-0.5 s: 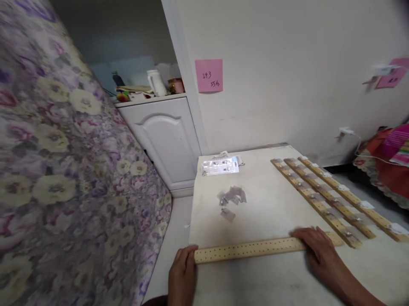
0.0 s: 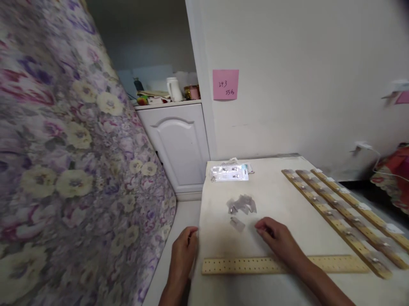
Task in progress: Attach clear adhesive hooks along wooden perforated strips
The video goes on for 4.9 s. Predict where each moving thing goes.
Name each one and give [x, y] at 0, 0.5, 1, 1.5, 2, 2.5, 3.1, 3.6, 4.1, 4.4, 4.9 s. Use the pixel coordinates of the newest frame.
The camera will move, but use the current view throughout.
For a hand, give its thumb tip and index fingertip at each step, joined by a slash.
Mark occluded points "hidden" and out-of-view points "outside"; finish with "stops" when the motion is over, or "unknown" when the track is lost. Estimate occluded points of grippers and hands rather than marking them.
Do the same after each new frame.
perforated wooden strip: [281, 265] [281, 265] [281, 265] [281, 265] [281, 265] [281, 265] [262, 259] [272, 240] [257, 239] [253, 237] [253, 239]
clear adhesive hook: [237, 224] [235, 222] [234, 223] [222, 237] [224, 235] [219, 241] [233, 220] [232, 226] [212, 234] [211, 235] [210, 236]
left hand: [196, 234]/[200, 233] [201, 234]/[206, 233] [210, 232]/[214, 232] [215, 238]/[217, 228] [221, 248]/[223, 233] [217, 249]/[219, 238] [215, 281]/[225, 264] [213, 246]/[221, 228] [203, 242]/[207, 234] [204, 242]/[210, 236] [204, 245]/[210, 238]
right hand: [261, 229]/[258, 230] [239, 228]/[237, 220] [242, 226]/[237, 221] [231, 233]/[229, 232] [229, 233]/[230, 233] [225, 239]/[226, 239] [238, 216]/[238, 219] [234, 219]/[231, 221] [215, 226]/[212, 226] [216, 228]/[211, 228] [213, 227]/[209, 228]

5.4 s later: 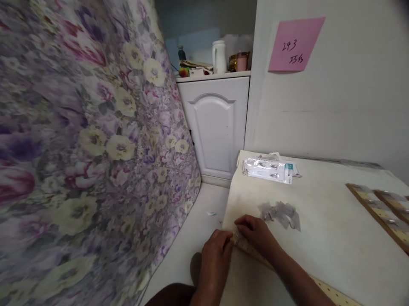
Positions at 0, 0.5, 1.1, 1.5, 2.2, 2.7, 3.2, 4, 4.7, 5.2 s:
perforated wooden strip: [314, 283] [313, 280] [318, 283] [319, 284] [304, 284] [322, 295] [326, 296] [308, 282] stops
clear adhesive hook: [238, 237] [238, 236] [237, 236] [237, 236] [238, 237] [237, 234] [249, 215] [247, 211] stops
clear adhesive hook: hidden hidden hidden hidden hidden hidden hidden hidden [282, 217] [264, 240]
left hand: [230, 241]/[238, 238] [231, 241]/[239, 235] [232, 241]/[240, 235] [232, 240]/[239, 235] [227, 237]/[234, 231] [229, 233]/[233, 228] [234, 223]/[234, 212] [237, 226]/[239, 218] [250, 233]/[254, 230] [255, 236]/[255, 241]
right hand: [240, 227]/[235, 226] [240, 227]/[235, 225] [239, 236]/[235, 224] [239, 237]/[235, 224] [269, 250]/[265, 239] [321, 298]/[316, 290] [319, 296]/[322, 293] [275, 212]/[264, 201] [287, 216]/[284, 218] [272, 232]/[271, 233]

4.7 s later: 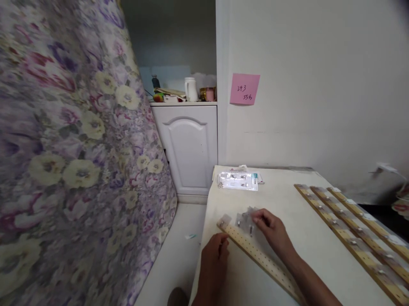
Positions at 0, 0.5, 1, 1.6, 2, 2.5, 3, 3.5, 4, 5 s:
perforated wooden strip: [275, 270] [275, 270] [269, 269] [254, 278] stops
clear adhesive hook: [224, 222] [224, 222] [222, 223] [214, 230] stops
clear adhesive hook: [252, 220] [240, 245] [209, 233] [228, 243] [230, 243] [233, 256] [228, 243] stops
left hand: [227, 242]/[231, 238] [232, 243]/[232, 249] [200, 232]/[200, 236] [223, 245]/[222, 249] [225, 245]/[223, 249] [228, 245]/[229, 245] [221, 254]/[222, 253] stops
right hand: [255, 218]/[253, 221] [245, 236]/[245, 237] [265, 272]/[265, 265] [246, 260]/[245, 252] [238, 248]/[237, 238] [233, 241]/[234, 243] [232, 234]/[232, 235] [235, 235]/[233, 236] [234, 236]/[233, 236] [230, 241]/[231, 235]

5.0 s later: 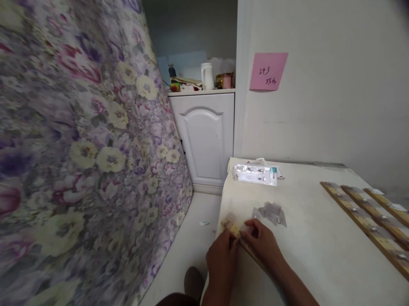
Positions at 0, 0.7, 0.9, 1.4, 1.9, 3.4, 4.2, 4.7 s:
clear adhesive hook: hidden hidden hidden [257, 214] [257, 214] [256, 246] [258, 247] [260, 249]
left hand: [235, 241]/[235, 244] [227, 241]/[231, 245] [227, 241]/[231, 246] [229, 239]/[232, 246] [230, 239]/[234, 244] [248, 243]/[250, 258] [242, 252]/[245, 260] [248, 263]/[251, 266]
right hand: [245, 232]/[246, 227] [245, 235]/[245, 226] [244, 233]/[246, 225] [263, 222]/[262, 224] [258, 219]/[257, 223] [259, 239]/[260, 241] [260, 238]/[264, 245] [263, 242]/[268, 249]

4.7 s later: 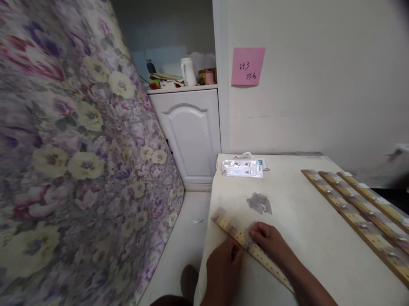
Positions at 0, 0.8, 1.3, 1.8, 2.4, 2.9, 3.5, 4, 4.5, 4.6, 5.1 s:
left hand: [237, 254]/[240, 256] [241, 252]/[242, 256] [240, 252]/[242, 255] [239, 251]/[241, 253] [234, 251]/[237, 254] [237, 252]/[239, 254] [242, 250]/[249, 244] [242, 250]/[250, 246] [243, 250]/[248, 246] stops
right hand: [251, 233]/[256, 239] [251, 233]/[256, 239] [252, 234]/[256, 239] [252, 234]/[256, 240] [253, 234]/[256, 239] [252, 233]/[256, 239] [252, 233]/[256, 239] [249, 240]/[256, 239] [249, 241]/[250, 230] [249, 241]/[249, 229] [291, 267]/[289, 259]

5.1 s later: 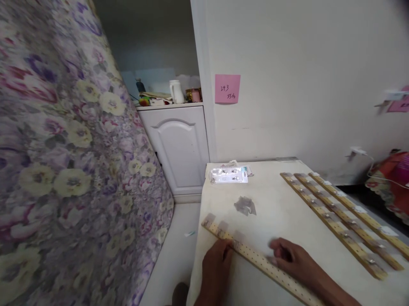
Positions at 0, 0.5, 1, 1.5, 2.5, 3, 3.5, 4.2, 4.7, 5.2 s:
perforated wooden strip: [261, 263] [262, 256] [248, 244] [242, 239] stops
clear adhesive hook: [208, 220] [211, 209] [210, 196] stops
clear adhesive hook: [222, 229] [222, 218] [218, 204] stops
clear adhesive hook: [237, 240] [235, 229] [227, 213] stops
clear adhesive hook: hidden hidden hidden [252, 212] [249, 216] [237, 226] stops
left hand: [228, 251]/[234, 246] [223, 243]/[228, 242] [224, 244]/[230, 244] [229, 235]/[234, 238] [236, 229]/[239, 232] [237, 233]/[239, 241] [232, 229]/[233, 236] [232, 231]/[232, 231] stops
right hand: [273, 260]/[271, 253] [273, 272]/[275, 267] [250, 252]/[253, 247] [254, 213]/[257, 213] [251, 210]/[252, 216] [239, 226]/[241, 225] [241, 221]/[243, 223] [241, 221]/[240, 220] stops

